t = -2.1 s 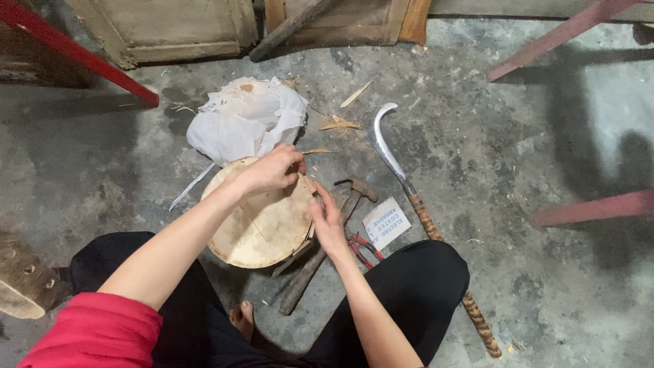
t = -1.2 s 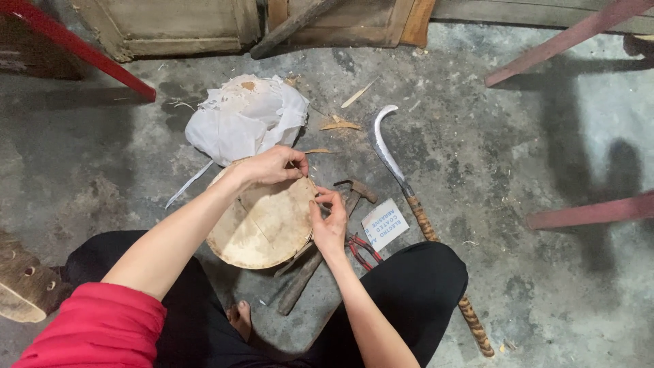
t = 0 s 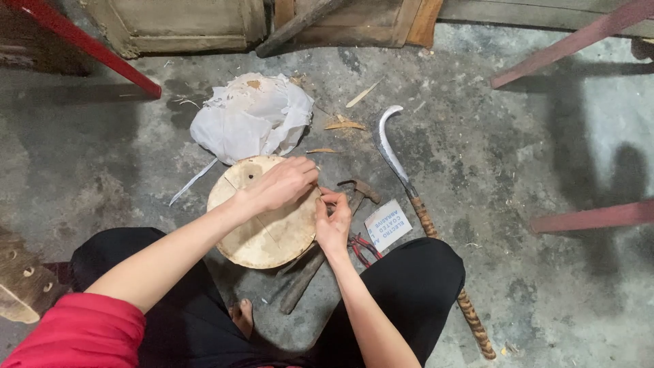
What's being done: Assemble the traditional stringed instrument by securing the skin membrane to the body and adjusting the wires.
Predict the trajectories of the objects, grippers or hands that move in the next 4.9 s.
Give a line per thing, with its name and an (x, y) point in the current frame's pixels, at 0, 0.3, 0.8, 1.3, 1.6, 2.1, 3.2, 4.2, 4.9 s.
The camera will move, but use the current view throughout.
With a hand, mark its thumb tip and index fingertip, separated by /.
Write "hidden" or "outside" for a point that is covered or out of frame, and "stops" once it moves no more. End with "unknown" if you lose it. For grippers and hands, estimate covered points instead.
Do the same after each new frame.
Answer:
left hand: (307, 189)/(305, 185) (309, 188)/(306, 186) (311, 189)/(310, 187) (321, 194)/(320, 183) (319, 195)/(319, 184) (323, 193)/(321, 182) (321, 190)/(315, 187) (322, 192)/(317, 187) (318, 179)/(320, 175)
right hand: (320, 200)/(323, 200) (321, 199)/(323, 199) (321, 197)/(325, 196) (324, 199)/(328, 186) (322, 201)/(327, 184) (321, 199)/(327, 185) (321, 198)/(328, 183) (329, 197)/(331, 188) (325, 189)/(331, 182)

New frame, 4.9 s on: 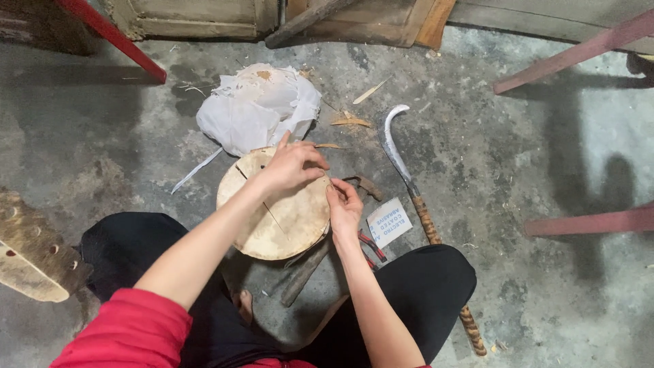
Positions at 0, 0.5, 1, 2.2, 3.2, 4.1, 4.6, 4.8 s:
claw hammer with wooden handle: (325, 247) (325, 247) (325, 247) (325, 247) (325, 247) (346, 254) (354, 275) (351, 276)
right hand: (329, 185)/(335, 178) (331, 185)/(337, 178) (340, 182)/(341, 176) (329, 201)/(336, 182) (332, 199)/(330, 183) (353, 215)/(361, 216) (341, 259)/(338, 244) (338, 255)/(334, 245)

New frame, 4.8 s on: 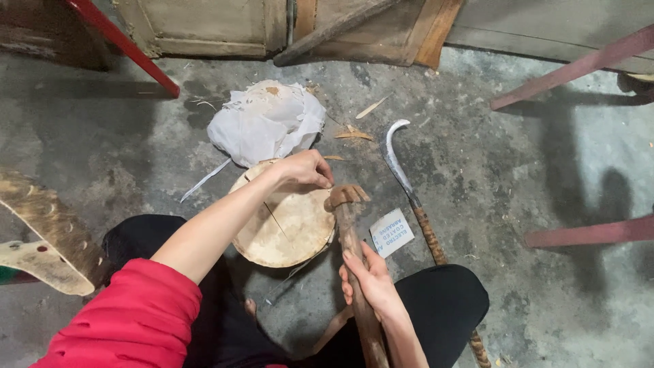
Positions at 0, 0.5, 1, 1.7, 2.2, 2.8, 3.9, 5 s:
claw hammer with wooden handle: (357, 274) (357, 271) (355, 265) (358, 255) (335, 259) (324, 259) stops
right hand: (344, 253)/(340, 244) (346, 246)/(344, 252) (340, 238)/(338, 242) (365, 212)/(368, 208) (346, 230)/(364, 225) (341, 195)/(337, 186) (335, 194)/(326, 188) (349, 234)/(350, 231)

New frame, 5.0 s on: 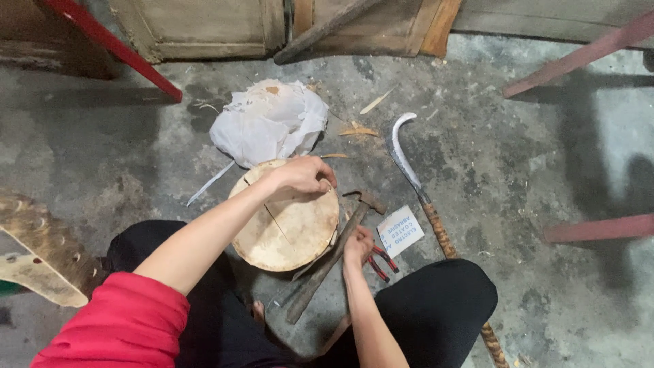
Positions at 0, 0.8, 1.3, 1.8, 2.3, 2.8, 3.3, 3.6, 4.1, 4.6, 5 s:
claw hammer with wooden handle: (332, 256) (332, 256) (332, 256) (334, 264) (382, 267) (351, 268) (349, 266) (352, 265) (383, 267) (345, 255) (341, 254)
right hand: (357, 230)/(358, 227) (333, 192)/(334, 185) (361, 200)/(363, 199) (340, 242)/(358, 235) (375, 232)/(372, 233) (342, 245)/(340, 248) (340, 251)/(338, 235) (343, 250)/(339, 241) (378, 237)/(369, 232) (353, 218)/(374, 217) (354, 229)/(374, 220)

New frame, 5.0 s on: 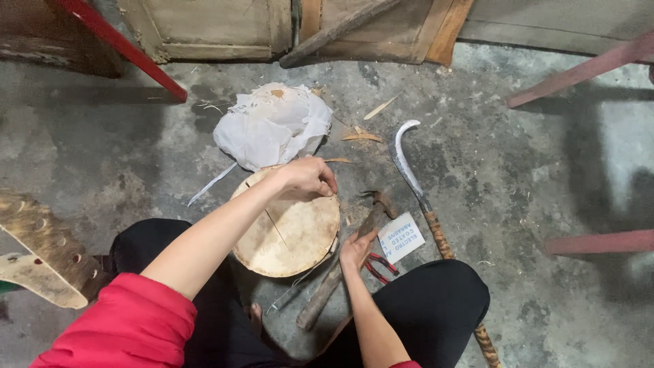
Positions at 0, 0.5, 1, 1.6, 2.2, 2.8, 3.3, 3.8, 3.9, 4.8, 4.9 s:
left hand: (333, 195)/(338, 191) (334, 193)/(339, 188) (334, 190)/(339, 185) (336, 186)/(340, 183) (334, 183)/(340, 183) (247, 173)/(241, 151) (266, 215)/(239, 191) (246, 215)/(225, 196) (248, 213)/(227, 194) (249, 213)/(216, 194) (248, 213)/(214, 199)
right hand: (359, 233)/(379, 225) (355, 222)/(369, 215) (339, 196)/(334, 189) (338, 197)/(343, 197) (340, 195)/(340, 194) (343, 197)/(345, 195) (340, 193)/(342, 190) (338, 192)/(340, 184) stops

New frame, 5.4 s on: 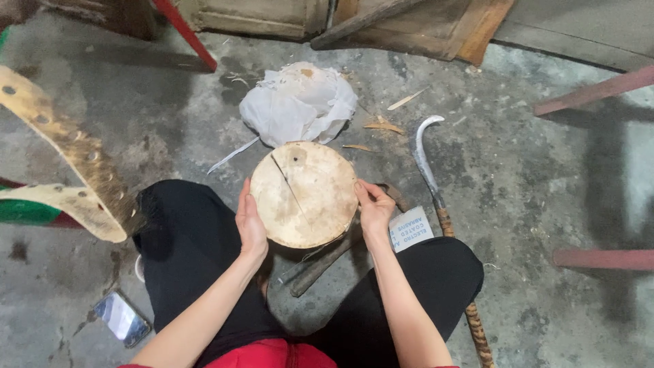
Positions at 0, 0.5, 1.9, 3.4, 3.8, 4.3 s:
left hand: (245, 197)/(246, 180) (250, 199)/(248, 182) (346, 219)/(352, 191) (345, 222)/(349, 193) stops
right hand: (357, 185)/(360, 181) (358, 183)/(358, 179) (354, 185)/(353, 183) (346, 184)/(347, 185) stops

